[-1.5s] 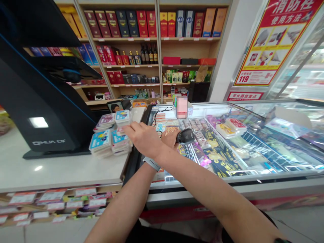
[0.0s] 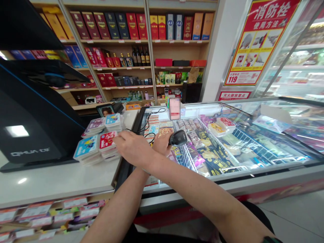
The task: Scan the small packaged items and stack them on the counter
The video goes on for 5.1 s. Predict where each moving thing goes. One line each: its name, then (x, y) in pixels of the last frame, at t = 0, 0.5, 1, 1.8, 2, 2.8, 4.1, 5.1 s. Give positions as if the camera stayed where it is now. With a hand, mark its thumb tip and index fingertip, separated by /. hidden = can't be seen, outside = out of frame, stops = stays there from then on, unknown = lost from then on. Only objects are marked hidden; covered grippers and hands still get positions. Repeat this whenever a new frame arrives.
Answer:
right hand: (120, 144)/(118, 144) (139, 138)/(134, 138) (161, 131)/(157, 128) (192, 128)/(190, 127) (194, 130)/(191, 129) (201, 131)/(199, 130) (218, 135)/(217, 133) (214, 130)/(214, 128)

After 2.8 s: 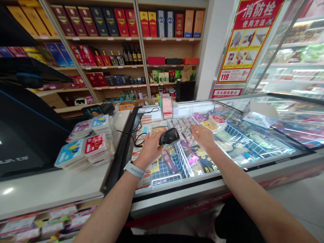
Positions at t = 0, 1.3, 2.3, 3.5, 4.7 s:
clear box with yellow label: (210, 126) (210, 126) (207, 127) (204, 129) (201, 131)
right hand: (194, 130)/(191, 129) (210, 133)/(210, 131) (206, 128)/(206, 126) (206, 126)/(206, 121) (203, 129)/(203, 127)

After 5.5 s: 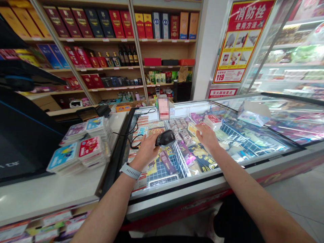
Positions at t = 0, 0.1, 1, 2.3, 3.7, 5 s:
clear box with yellow label: (194, 130) (194, 129) (192, 128) (192, 123) (183, 121) (184, 122)
right hand: (198, 131)/(195, 127) (199, 131)/(195, 126) (199, 130)/(198, 127) (198, 127)/(201, 127) (190, 127)/(192, 126) (190, 127)/(193, 126)

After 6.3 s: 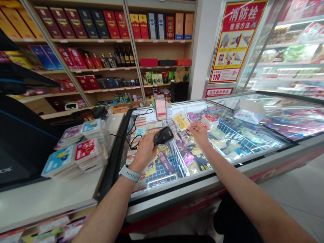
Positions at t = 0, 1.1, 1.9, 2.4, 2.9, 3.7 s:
clear box with yellow label: (181, 122) (183, 122) (180, 119) (154, 117) (77, 147) hidden
right hand: (187, 126)/(190, 126) (189, 126)/(191, 125) (186, 122)/(189, 121) (163, 123)/(163, 119) (91, 151)/(90, 152) (30, 175)/(39, 179)

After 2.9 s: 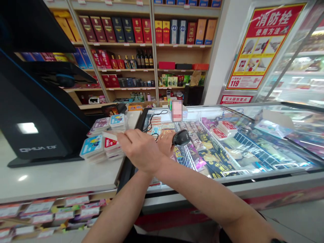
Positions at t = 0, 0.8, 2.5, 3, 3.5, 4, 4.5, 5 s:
clear box with yellow label: (111, 136) hidden (95, 142) stops
clear box with red label: (219, 133) (219, 133) (219, 133) (219, 133) (215, 133) (212, 134) (204, 136) (204, 137)
right hand: (123, 140)/(121, 142) (77, 153)/(80, 158) (164, 129)/(162, 126) (197, 127)/(195, 125) (208, 131)/(210, 130) (209, 136)/(216, 134) (201, 136)/(203, 135) (200, 137)/(200, 131)

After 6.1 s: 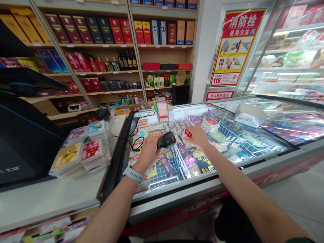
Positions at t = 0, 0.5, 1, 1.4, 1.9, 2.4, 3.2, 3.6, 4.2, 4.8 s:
black barcode scanner: (167, 140) (166, 139) (172, 135) (170, 135) (168, 138) stops
clear box with red label: (188, 134) (188, 130) (188, 130) (188, 130) (187, 130) (187, 130) (186, 123) stops
left hand: (158, 148)/(163, 137) (158, 147)/(163, 135) (162, 143)/(168, 131) (162, 143)/(166, 132) (159, 146)/(164, 134) stops
right hand: (184, 137)/(185, 128) (189, 134)/(189, 122) (193, 135)/(190, 124) (193, 135)/(190, 124) (193, 135)/(192, 125) (192, 136)/(192, 127) (192, 131)/(192, 122) stops

